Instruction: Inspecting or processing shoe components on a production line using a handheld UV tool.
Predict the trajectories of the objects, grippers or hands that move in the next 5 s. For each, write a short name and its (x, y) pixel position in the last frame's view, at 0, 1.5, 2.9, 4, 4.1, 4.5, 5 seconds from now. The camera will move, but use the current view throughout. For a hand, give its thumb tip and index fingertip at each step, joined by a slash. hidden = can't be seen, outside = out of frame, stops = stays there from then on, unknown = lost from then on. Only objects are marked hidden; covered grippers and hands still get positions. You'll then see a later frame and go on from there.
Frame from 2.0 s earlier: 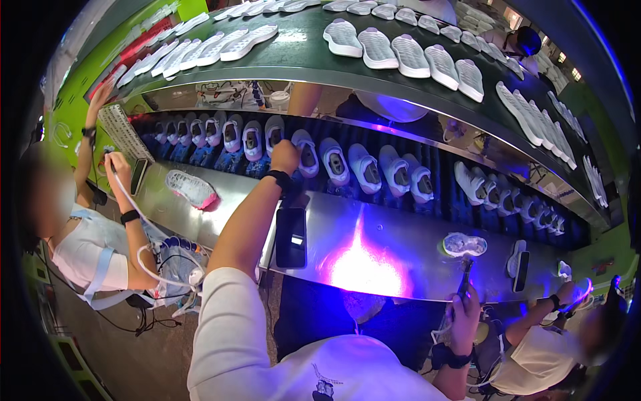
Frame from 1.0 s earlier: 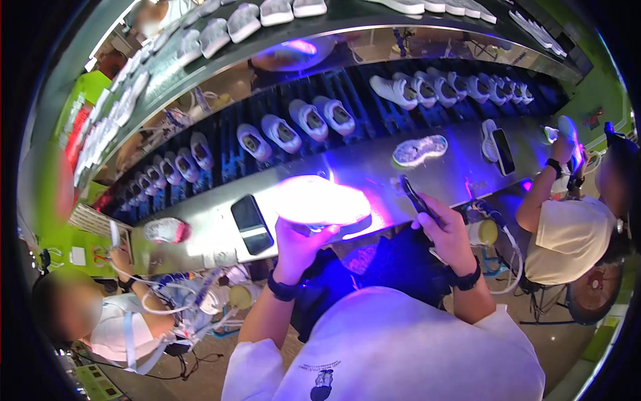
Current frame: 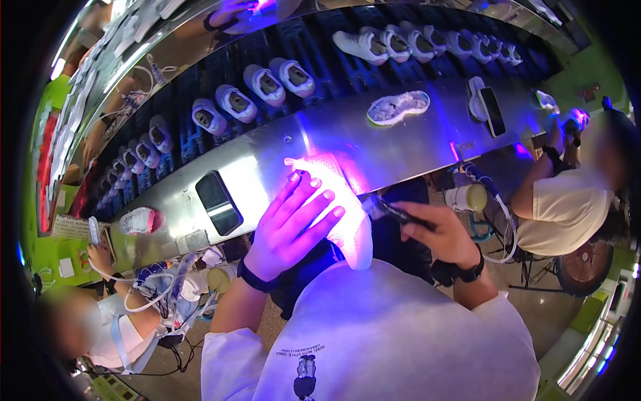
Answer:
black handheld brush tool: (399, 215) (396, 201) (400, 203) (404, 176) (399, 173) (401, 188) (419, 126)
white shoe upper on a last: (335, 209) (331, 201) (353, 203) (347, 190) (349, 189) (355, 202) (340, 161)
left hand: (322, 223)/(339, 209) (319, 222)/(319, 184) (360, 215)/(354, 204) (324, 183)/(339, 191) (325, 187)/(343, 195) (347, 204)/(374, 205) (353, 189)/(321, 150)
right hand: (404, 230)/(390, 204) (406, 213)/(392, 190) (406, 215)/(395, 192) (420, 185)/(403, 163) (417, 182)/(400, 160) (405, 196)/(394, 175) (422, 143)/(423, 124)

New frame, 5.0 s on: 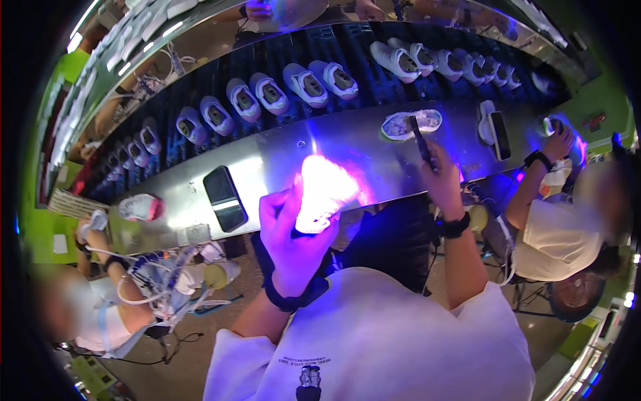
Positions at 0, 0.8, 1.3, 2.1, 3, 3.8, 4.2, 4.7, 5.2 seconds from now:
black handheld brush tool: (422, 143) (439, 166) (439, 166) (439, 166) (439, 151) (430, 228) (440, 246) (439, 236) (437, 184)
white shoe upper on a last: (320, 192) (370, 226) (373, 225) (391, 248) (232, 235) (360, 219) (363, 221) (371, 220) (230, 123)
left hand: (334, 221)/(300, 179) (369, 250)/(356, 221) (373, 248)/(371, 235) (391, 270)/(399, 274) (246, 234)/(186, 261) (345, 229)/(357, 226) (347, 228)/(362, 226) (355, 230)/(368, 225) (233, 147)/(209, 131)
right hand: (422, 164)/(426, 143) (423, 237)/(420, 237) (426, 232)/(423, 234) (468, 215)/(418, 229) (436, 161)/(438, 143) (440, 248)/(433, 214) (448, 258)/(439, 229) (448, 252)/(438, 223) (440, 203)/(437, 178)

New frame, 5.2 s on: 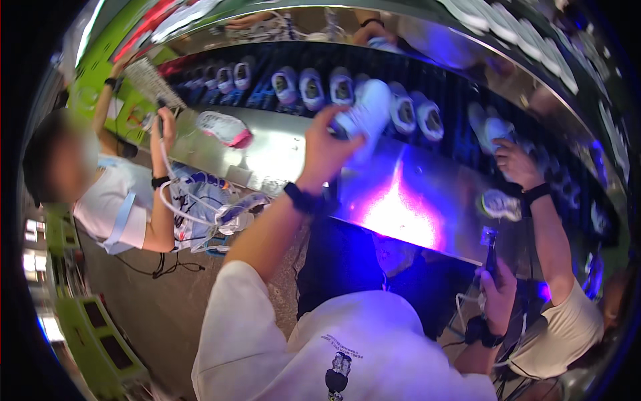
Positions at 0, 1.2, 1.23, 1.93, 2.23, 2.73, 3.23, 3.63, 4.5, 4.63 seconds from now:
black handheld brush tool: (490, 257) (501, 240) (502, 241) (512, 275) (513, 276) (495, 289) (498, 280) (487, 297) (501, 274) (496, 269)
white shoe upper on a last: (311, 88) (296, 86) (296, 83) (471, 275) (476, 289) (469, 254) (466, 256) (463, 262) (458, 251) (459, 248)
left hand: (359, 138)/(342, 111) (307, 84)/(300, 82) (306, 83)/(298, 82) (446, 271)/(469, 258) (451, 289)/(473, 292) (444, 258)/(467, 255) (439, 248)/(466, 246) (429, 258)/(466, 245) (436, 270)/(462, 234) (444, 275)/(461, 232)
right hand: (482, 273)/(488, 253) (493, 258)/(495, 249) (494, 259)/(496, 248) (499, 284)/(510, 260) (501, 288)/(514, 264) (485, 301)/(490, 277) (488, 294)/(492, 270) (478, 310)/(478, 287) (492, 286)/(498, 265) (490, 283)/(492, 263)

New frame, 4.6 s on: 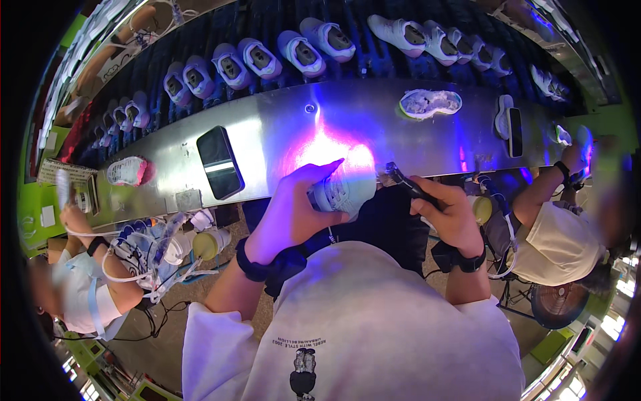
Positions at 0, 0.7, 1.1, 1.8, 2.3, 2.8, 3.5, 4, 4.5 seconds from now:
black handheld brush tool: (411, 186) (406, 190) (414, 193) (419, 200) (410, 180) (424, 175) (450, 152) (454, 157) (463, 161)
white shoe upper on a last: (344, 180) (351, 205) (364, 194) (343, 187) (347, 183) (374, 185) (140, 97) hidden hidden
white shoe upper on a last: (198, 77) (198, 77) (198, 77) (198, 77) (198, 77) (198, 77) (198, 77) (198, 77) (181, 81)
left hand: (343, 218)/(341, 160) (356, 226)/(352, 192) (368, 199)/(363, 192) (328, 173)/(336, 178) (328, 178)/(356, 193) (359, 178)/(376, 168) (150, 88)/(133, 96) (175, 68)/(174, 71) (182, 85)/(176, 90)
right hand: (415, 204)/(409, 178) (410, 211)/(402, 182) (417, 211)/(411, 186) (425, 216)/(416, 186) (422, 196)/(412, 167) (423, 195)/(421, 169) (450, 179)/(448, 166) (451, 176)/(451, 166) (456, 183)/(458, 161)

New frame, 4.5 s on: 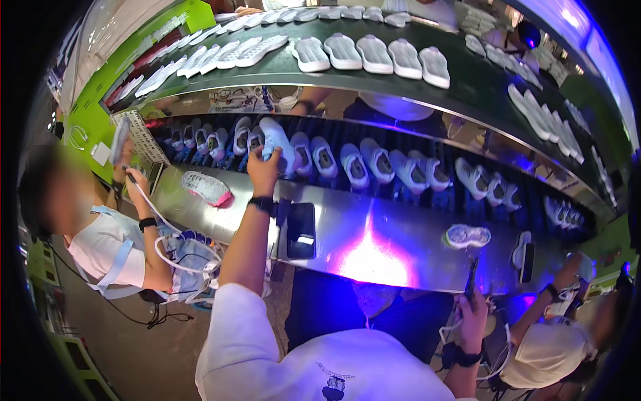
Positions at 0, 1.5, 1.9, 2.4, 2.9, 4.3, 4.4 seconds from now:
black handheld brush tool: (471, 281) (455, 307) (448, 314) (452, 307) (460, 294) (463, 305) (464, 303)
white shoe upper on a last: (277, 145) (427, 289) (422, 285) (416, 285) (424, 288) (431, 284) (431, 283)
left hand: (279, 150)/(271, 150) (404, 290)/(426, 288) (397, 287)/(423, 274) (390, 294)/(413, 268) (412, 314)/(424, 275) (424, 279)/(419, 286) (423, 278)/(420, 286)
right hand: (461, 298)/(467, 281) (454, 319)/(455, 299) (448, 327)/(445, 309) (454, 320)/(457, 300) (457, 306)/(457, 289) (464, 317)/(468, 297) (465, 316)/(468, 296)

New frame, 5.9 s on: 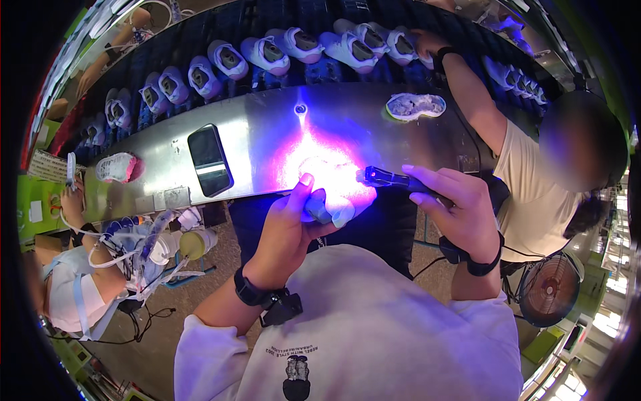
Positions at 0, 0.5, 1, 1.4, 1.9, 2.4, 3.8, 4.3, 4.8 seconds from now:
black handheld brush tool: (401, 181) (411, 176) (446, 171) (442, 161) (455, 158) (465, 162) (464, 187) (453, 202) (450, 208)
white shoe upper on a last: (335, 187) (263, 142) (116, 97) (124, 96) (94, 112) (94, 112) hidden hidden hidden
white shoe upper on a last: hidden hidden (92, 112) (92, 112) (92, 112) (74, 127) (412, 220) (418, 211) (414, 193)
left hand: (305, 176)/(326, 187) (257, 121)/(273, 120) (132, 92)/(118, 96) (139, 87)/(130, 92) (115, 117)/(111, 119) (111, 115)/(105, 126) (385, 217)/(393, 193) (404, 221)/(430, 215) (386, 194)/(413, 184)
right hand: (420, 201)/(410, 166) (414, 193)/(410, 168) (439, 188)/(443, 168) (441, 181)/(444, 162) (453, 179)/(461, 164) (460, 182)/(465, 168) (460, 204)/(465, 174) (453, 219)/(457, 194) (453, 223)/(450, 200)

